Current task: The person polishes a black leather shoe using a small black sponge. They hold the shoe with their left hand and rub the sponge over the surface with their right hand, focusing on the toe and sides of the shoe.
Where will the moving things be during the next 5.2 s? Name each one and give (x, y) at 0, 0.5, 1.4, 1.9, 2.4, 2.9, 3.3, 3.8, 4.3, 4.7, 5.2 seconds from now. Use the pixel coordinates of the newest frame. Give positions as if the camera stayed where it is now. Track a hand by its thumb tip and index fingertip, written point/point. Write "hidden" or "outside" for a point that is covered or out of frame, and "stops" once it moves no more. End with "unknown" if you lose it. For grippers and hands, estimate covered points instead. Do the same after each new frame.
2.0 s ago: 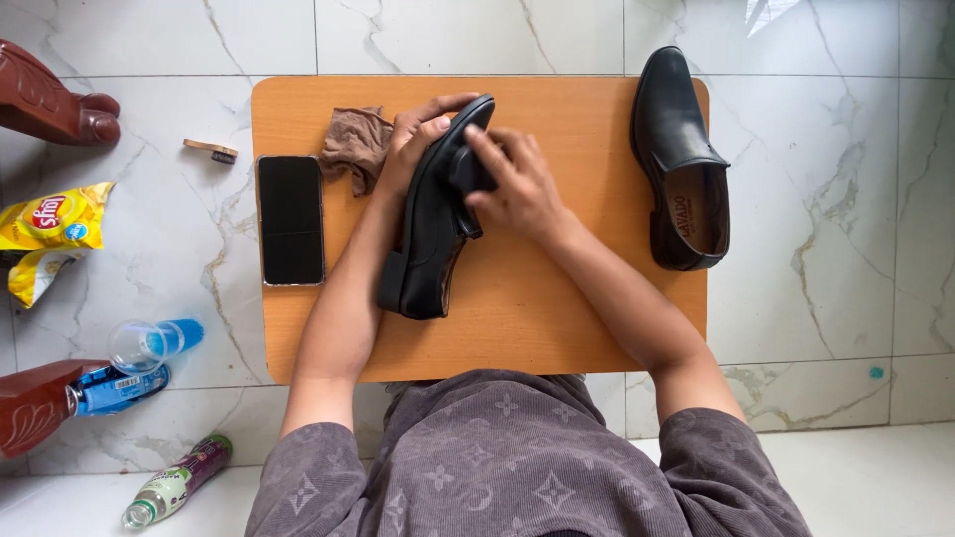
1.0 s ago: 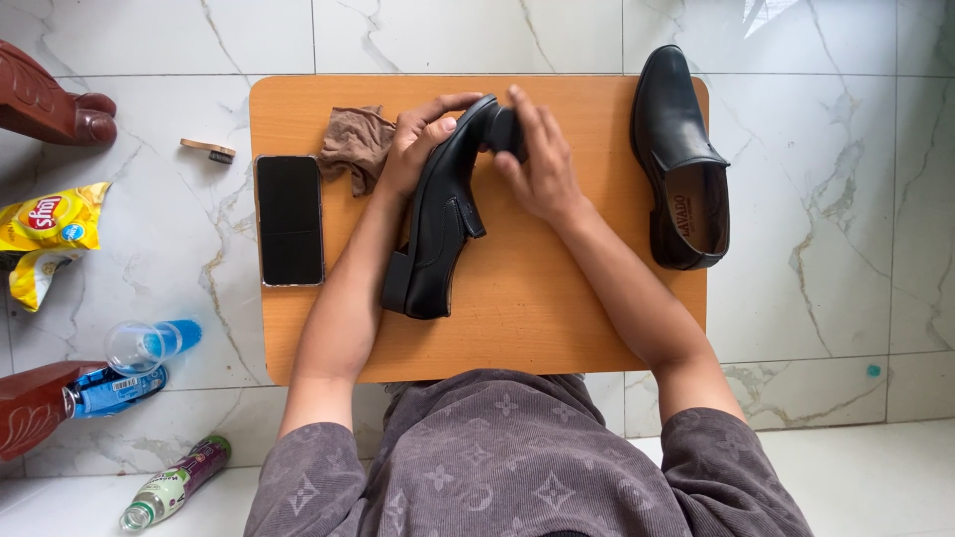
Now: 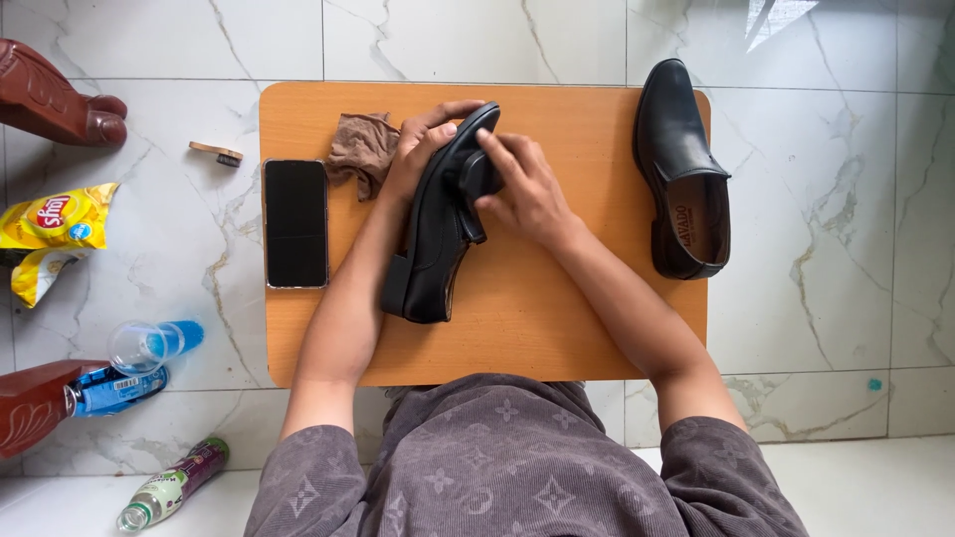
black leather loafer: (437, 221) (435, 220) (438, 229) (443, 236) (461, 248) (458, 248) (461, 243) (462, 233) (462, 235) (455, 252) (456, 251)
small black polishing sponge: (476, 173) (508, 123) (488, 154) (512, 133) (525, 140) (521, 159) (519, 157) (531, 129) (529, 131) (521, 149) (524, 142)
left hand: (452, 134)/(481, 103) (452, 128)/(482, 101) (458, 139)/(484, 111) (463, 153)/(489, 121) (482, 166)/(503, 130) (482, 168)/(505, 129) (481, 168)/(509, 129) (478, 168)/(507, 126) (477, 167)/(507, 128) (478, 168)/(502, 131) (476, 166)/(498, 131)
right hand: (472, 199)/(482, 133) (503, 146)/(516, 86) (476, 193)/(486, 123) (511, 159)/(517, 100) (528, 167)/(524, 101) (520, 195)/(519, 117) (510, 179)/(513, 114) (536, 142)/(535, 85) (523, 138)/(527, 93) (528, 174)/(519, 111) (525, 162)/(522, 101)

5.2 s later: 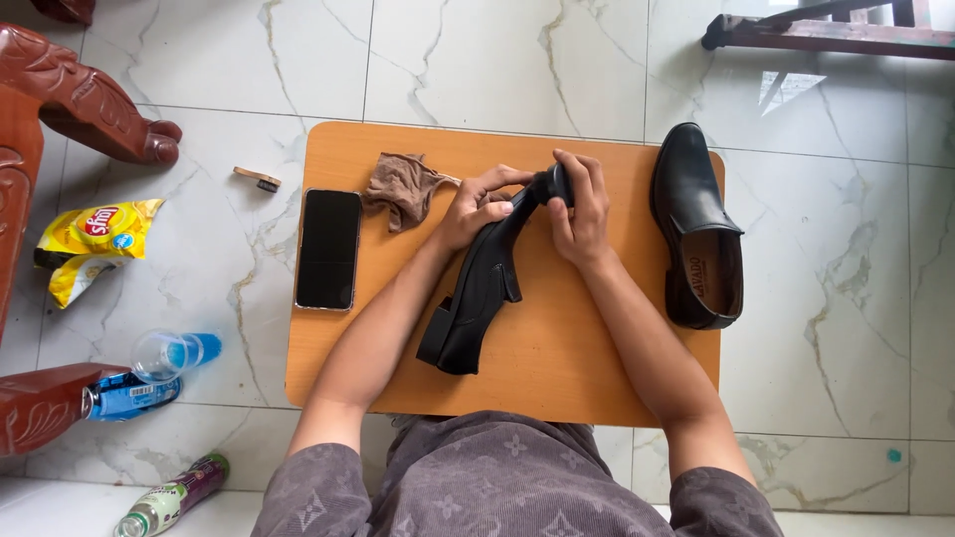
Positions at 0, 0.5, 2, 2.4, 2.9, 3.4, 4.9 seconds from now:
right hand: (556, 203)/(555, 149) (555, 191)/(556, 150) (537, 220)/(554, 156) (535, 225)/(548, 159) (552, 200)/(549, 152) (550, 193)/(556, 148) (534, 213)/(542, 162)

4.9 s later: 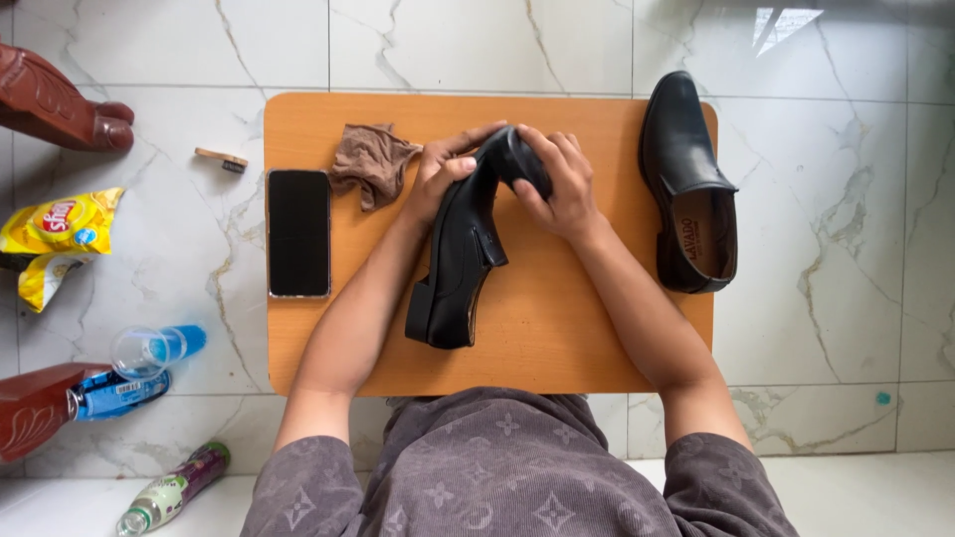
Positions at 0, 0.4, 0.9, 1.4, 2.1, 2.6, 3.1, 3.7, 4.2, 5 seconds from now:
small black polishing sponge: (519, 161) (511, 170) (521, 150) (498, 204) (499, 191) (514, 160) (505, 181) (510, 152) stops
right hand: (512, 183)/(518, 125) (508, 192)/(513, 137) (512, 167)/(531, 112) (488, 229)/(493, 172) (488, 220)/(507, 164) (500, 184)/(525, 138) (491, 214)/(508, 151) (501, 180)/(520, 117) stops

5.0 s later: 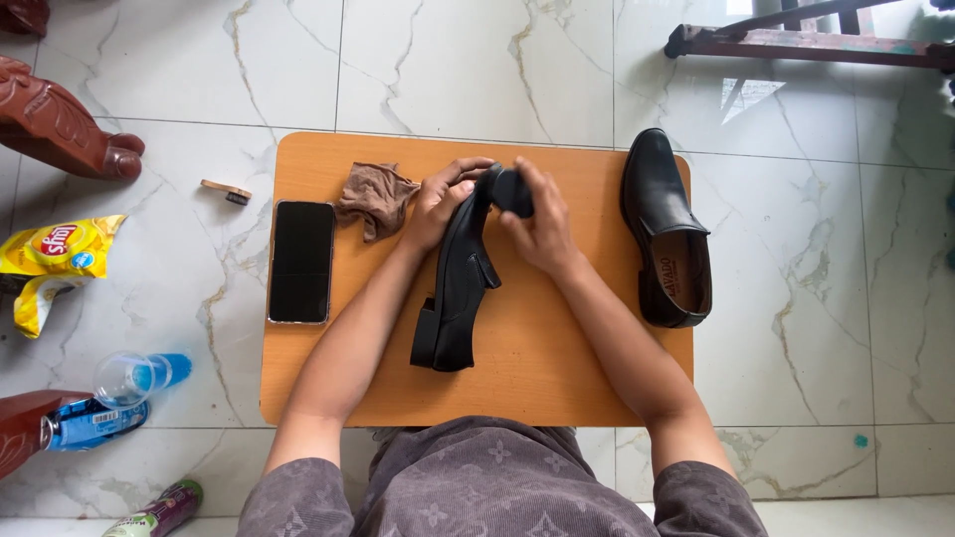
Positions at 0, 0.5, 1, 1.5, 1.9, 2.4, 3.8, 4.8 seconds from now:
small black polishing sponge: (509, 192) (496, 213) (496, 216) (487, 225) (492, 219) (494, 211) (496, 212) (506, 195)
right hand: (500, 215)/(516, 160) (488, 241)/(500, 180) (490, 241)/(497, 184) (480, 254)/(485, 191) (482, 245)/(493, 183) (486, 238)/(496, 178) (487, 239)/(501, 180) (492, 218)/(512, 167)

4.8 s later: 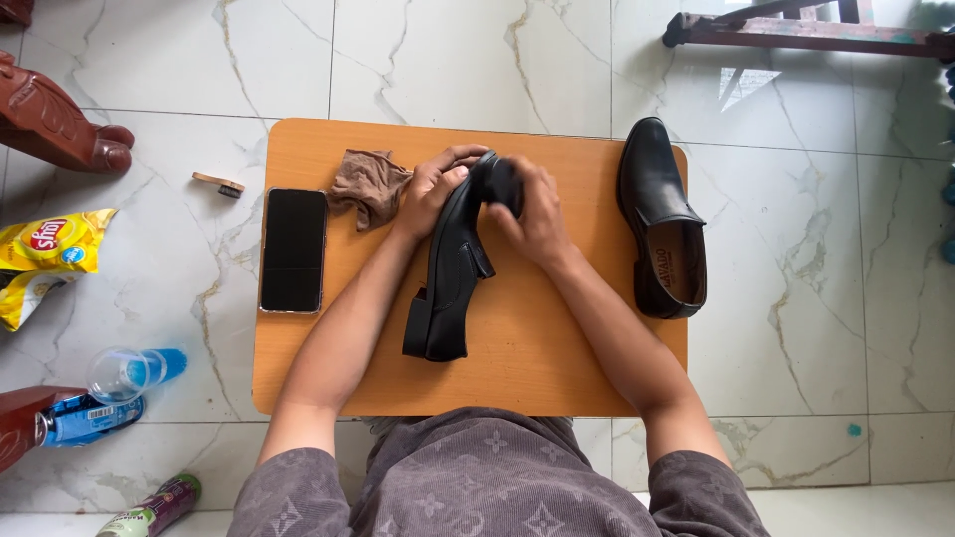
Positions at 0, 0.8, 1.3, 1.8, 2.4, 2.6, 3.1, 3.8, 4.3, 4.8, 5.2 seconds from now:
black leather loafer: (451, 261) (450, 261) (448, 258) (450, 259) (445, 258) (450, 259) (444, 259) (446, 259) (426, 252) (437, 255) (437, 257)
small black polishing sponge: (501, 185) (507, 182) (486, 209) (503, 180) (483, 212) (504, 179) (478, 217) (484, 212) (477, 211) (502, 184) (497, 184)
left hand: (465, 169)/(487, 149) (464, 169)/(484, 148) (463, 168)/(485, 148) (465, 169)/(486, 147) (460, 166)/(482, 147) (461, 164)/(483, 146) (459, 166)/(482, 147) (460, 165)/(486, 145) (436, 182)/(482, 145) (442, 177)/(481, 144) (446, 178)/(486, 147)
right hand: (487, 209)/(507, 157) (494, 203)/(518, 157) (473, 237)/(492, 177) (488, 201)/(512, 155) (471, 238)/(488, 181) (489, 202)/(512, 156) (468, 246)/(483, 184) (470, 242)/(489, 184) (464, 242)/(484, 184) (487, 204)/(509, 142) (496, 206)/(508, 143)

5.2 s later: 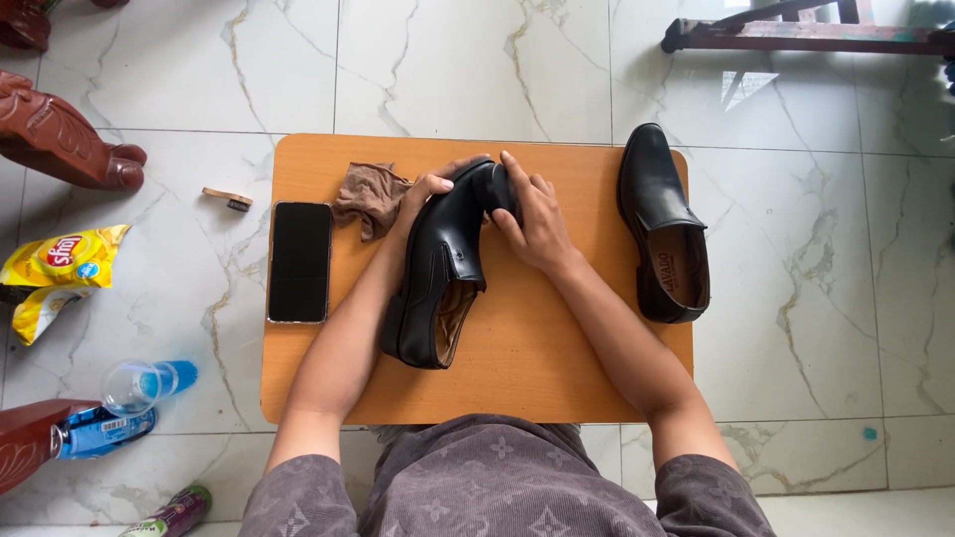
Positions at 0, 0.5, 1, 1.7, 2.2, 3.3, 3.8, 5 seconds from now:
small black polishing sponge: (497, 191) (493, 211) (486, 218) (487, 212) (496, 195) (479, 234) (487, 225) (498, 200)
right hand: (496, 213)/(507, 151) (478, 233)/(498, 187) (473, 243)/(488, 193) (469, 235)/(489, 186) (483, 217)/(498, 169) (468, 261)/(478, 206) (489, 240)/(495, 206) (494, 224)/(515, 208)

